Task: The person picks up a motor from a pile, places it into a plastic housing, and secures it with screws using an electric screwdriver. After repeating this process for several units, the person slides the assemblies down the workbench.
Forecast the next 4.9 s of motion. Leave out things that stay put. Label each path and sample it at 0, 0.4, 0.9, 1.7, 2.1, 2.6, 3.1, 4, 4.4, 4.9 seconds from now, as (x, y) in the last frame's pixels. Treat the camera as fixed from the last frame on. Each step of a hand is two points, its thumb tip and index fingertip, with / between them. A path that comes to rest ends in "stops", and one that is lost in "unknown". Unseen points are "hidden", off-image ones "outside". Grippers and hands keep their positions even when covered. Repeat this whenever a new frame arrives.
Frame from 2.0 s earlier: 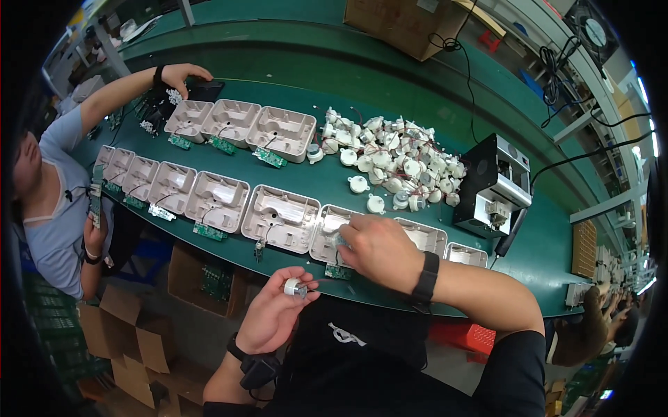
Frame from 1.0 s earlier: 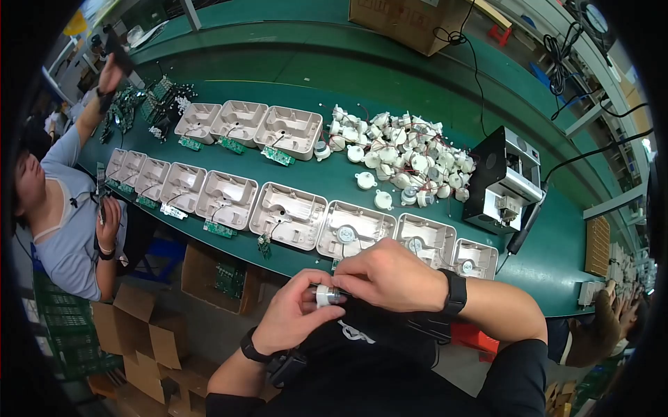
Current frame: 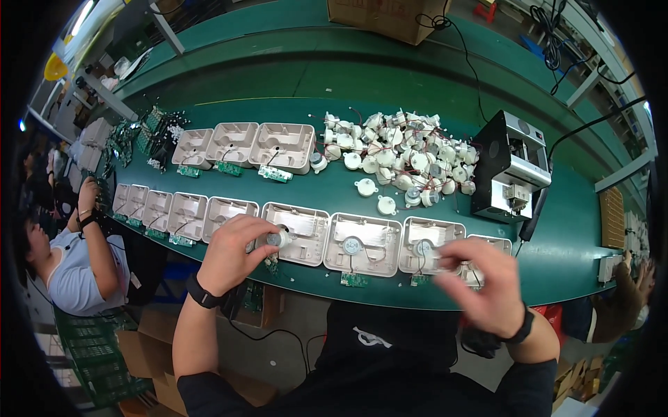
black electric screwdriver: (532, 217) (532, 217) (536, 210) (586, 236) (611, 228) (596, 211) (584, 247) (593, 196) (583, 243) (582, 249)
small white and silver motor: (278, 239) (287, 232) (292, 230) (319, 242) (329, 233) (330, 235) (332, 234) (332, 235) (333, 233) (339, 232)
left hand: (273, 253)/(276, 231) (281, 245)/(284, 225) (279, 240)/(286, 221) (296, 254)/(304, 231) (305, 247)/(314, 223) (305, 246)/(314, 224) (305, 246)/(313, 223) (305, 245)/(314, 223) (307, 244)/(317, 222) (312, 243)/(321, 219)
right hand: (447, 277)/(449, 256) (569, 239)/(568, 230) (544, 191)/(535, 189) (580, 217)/(578, 220) (609, 209)/(608, 207) (583, 193)/(583, 188) (572, 233)/(576, 225) (582, 177)/(585, 170) (567, 231)/(573, 220) (567, 239)/(572, 227)

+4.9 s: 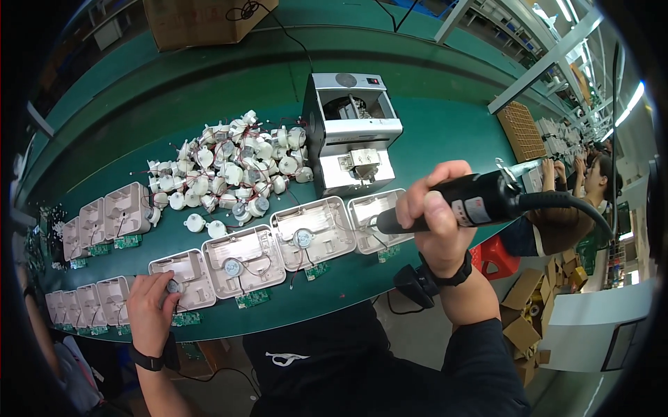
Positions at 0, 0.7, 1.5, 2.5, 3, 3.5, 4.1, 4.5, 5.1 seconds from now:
black electric screwdriver: (451, 205) (472, 284) (478, 300) (436, 207) (441, 210) (483, 221) (504, 218) (503, 230) (486, 226)
white plastic housing: (376, 221) (376, 221) (376, 221) (376, 221) (371, 242) (374, 239) (395, 235) (385, 233) (385, 234)
left hand: (175, 298)/(169, 275) (319, 276)/(338, 280) (346, 311)/(355, 305) (295, 275)/(302, 246) (280, 263)/(292, 245) (344, 304)/(346, 273) (367, 283)/(372, 261) (360, 275)/(359, 266) (343, 271)/(336, 253)
right hand: (425, 198)/(432, 176) (527, 294)/(494, 247) (523, 316)/(503, 267) (412, 198)/(419, 181) (414, 206)/(424, 184) (474, 208)/(478, 194) (499, 205)/(502, 194) (499, 219)/(499, 206) (478, 216)/(480, 202)

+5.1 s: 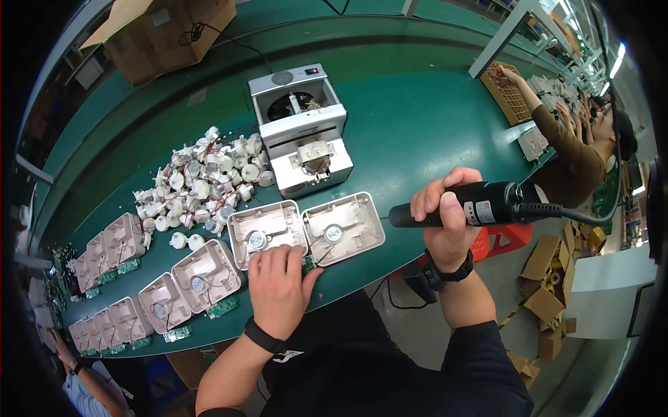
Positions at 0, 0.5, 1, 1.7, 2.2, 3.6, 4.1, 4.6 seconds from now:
black electric screwdriver: (459, 205) (457, 207) (407, 129) (394, 162) (359, 242) (362, 105) (324, 248) (315, 241)
small white and silver motor: (160, 311) (160, 311) (160, 311) (160, 311) (165, 303) (191, 297) stops
small white and silver motor: (198, 285) (198, 285) (198, 285) (198, 285) (215, 286) (254, 274) stops
white plastic housing: (267, 231) (274, 245) (263, 255) stops
white plastic housing: (207, 275) (207, 275) (207, 275) (199, 279) (221, 280) (236, 279) stops
white plastic housing: (165, 302) (165, 302) (165, 302) (158, 303) (175, 296) (182, 296) stops
left hand: (317, 269)/(306, 252) (334, 274)/(325, 254) (201, 309)/(181, 300) (197, 304)/(187, 300) (217, 301)/(207, 296) (227, 297)/(220, 294) (233, 295)/(227, 292) (234, 296)/(227, 293)
right hand: (446, 196)/(449, 178) (441, 194)/(448, 176) (381, 109)/(377, 94) (392, 131)/(380, 120) (325, 250)/(337, 209) (343, 85)/(342, 80) (280, 264)/(297, 223) (278, 256)/(291, 220)

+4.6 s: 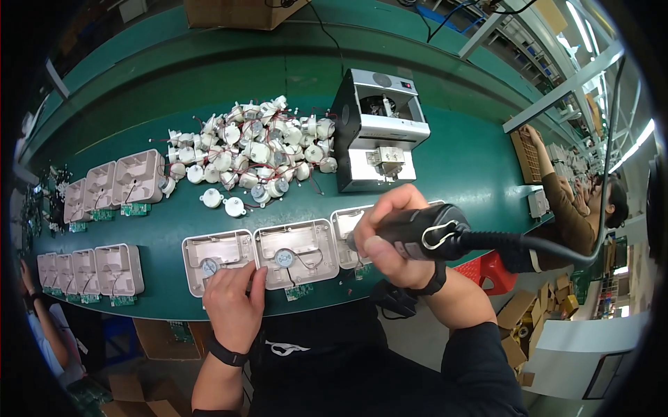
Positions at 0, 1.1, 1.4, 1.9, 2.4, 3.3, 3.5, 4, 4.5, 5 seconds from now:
black electric screwdriver: (415, 234) (426, 259) (416, 253) (481, 216) (473, 192) (434, 236) (495, 187) (482, 187) (366, 267) (342, 262)
small white and silver motor: (209, 267) (209, 267) (209, 267) (209, 267) (209, 267) (209, 267) (209, 267) (209, 267) (271, 263) (275, 261)
white plastic housing: (219, 262) (260, 258) (264, 260) (264, 260) (264, 260) (264, 260) (264, 260) (264, 260) (278, 261) (276, 258)
left hand: (263, 274)/(255, 270) (310, 265)/(300, 264) (311, 265)/(301, 264) (309, 265)/(299, 266) (316, 265)/(305, 265) (318, 261)/(306, 268) (324, 263)/(311, 271) (307, 280)/(288, 258) (271, 267)/(251, 228) (276, 267)/(256, 227)
right hand: (376, 240)/(392, 210) (382, 269)/(397, 230) (368, 261)/(385, 227) (459, 207)/(461, 182) (466, 171)/(462, 160) (399, 243)/(408, 206) (485, 167)/(485, 147) (479, 164)/(472, 151) (320, 287)/(331, 232) (280, 280)/(294, 243)

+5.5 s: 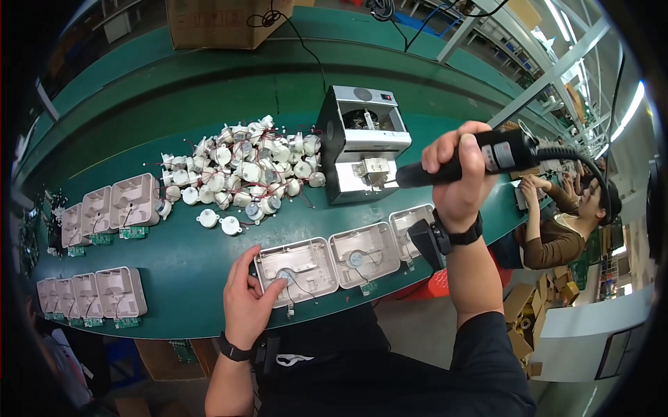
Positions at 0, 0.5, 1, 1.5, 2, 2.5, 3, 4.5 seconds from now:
black electric screwdriver: (470, 158) (437, 225) (344, 278) (357, 259) (231, 285) (167, 246) (181, 233) (186, 232)
small white and silver motor: (285, 276) (306, 274) (320, 274) (336, 273) (354, 273) stops
white plastic housing: (364, 254) (374, 254) (397, 243) stops
white plastic housing: (296, 271) (317, 268) (299, 267) (327, 267) (361, 267) stops
left hand: (282, 284)/(259, 251) (306, 284)/(279, 247) (307, 287)/(280, 247) (289, 304)/(261, 257) (278, 330)/(271, 308) (222, 299)/(217, 295) (230, 286)/(226, 287) (234, 291)/(230, 290)
right hand: (466, 138)/(461, 130) (440, 222)/(427, 190) (295, 302)/(301, 264) (299, 292)/(319, 242) (413, 278)/(423, 240) (467, 227)/(468, 222) (464, 228)/(466, 226) (469, 219)/(469, 219)

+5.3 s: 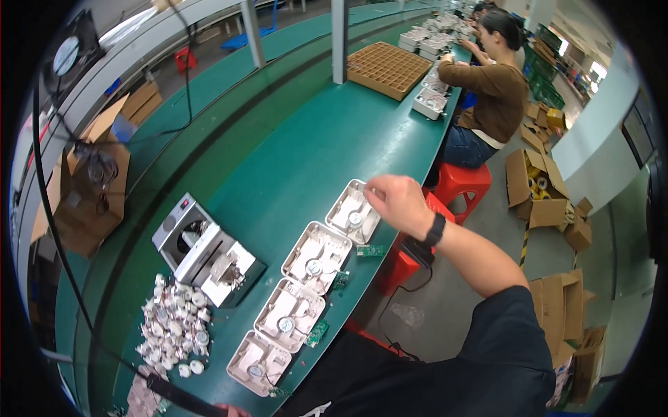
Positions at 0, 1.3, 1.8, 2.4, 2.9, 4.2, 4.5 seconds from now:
black electric screwdriver: (186, 398) (218, 384) (218, 384) (226, 362) (231, 373) (212, 385) (230, 375)
white plastic housing: (355, 212) (358, 207) (359, 204) (370, 190) (398, 125) stops
white plastic housing: (259, 363) (259, 363) (259, 363) (259, 363) (259, 363) (334, 242) (335, 223)
left hand: (230, 407)/(229, 403) (256, 396)/(244, 382) (255, 394)/(245, 384) (265, 382)/(254, 373) (271, 389)/(257, 378) (259, 401)/(248, 393) (270, 395)/(259, 385)
right hand: (372, 191)/(372, 189) (375, 190)/(370, 192) (360, 232)/(360, 226) (386, 176)/(388, 166) (377, 174)/(377, 164) (323, 301)/(313, 266) (321, 288)/(314, 250)

